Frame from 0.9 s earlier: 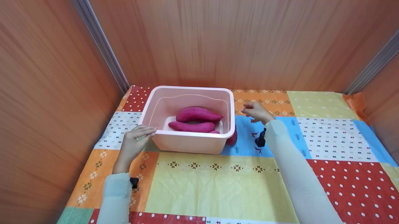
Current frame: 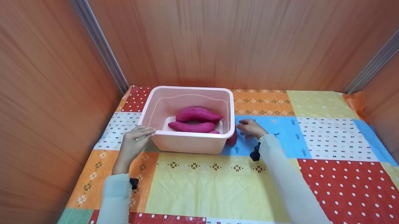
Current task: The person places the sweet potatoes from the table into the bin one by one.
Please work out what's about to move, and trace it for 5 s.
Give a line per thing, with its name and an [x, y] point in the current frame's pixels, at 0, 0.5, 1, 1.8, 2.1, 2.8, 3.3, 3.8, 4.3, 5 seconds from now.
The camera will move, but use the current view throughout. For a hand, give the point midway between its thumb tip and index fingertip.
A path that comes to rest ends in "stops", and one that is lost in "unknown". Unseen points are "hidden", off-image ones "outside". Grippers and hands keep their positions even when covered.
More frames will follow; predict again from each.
short dark red sweet potato: [233, 138] [233, 138] [233, 138] [233, 138] [234, 138] [234, 138] [236, 131] [239, 123] [241, 116] [243, 106]
right hand: [235, 124] [230, 127] [228, 127] [228, 127] [228, 128] [228, 126] [230, 120] [234, 115] [236, 110] [239, 101]

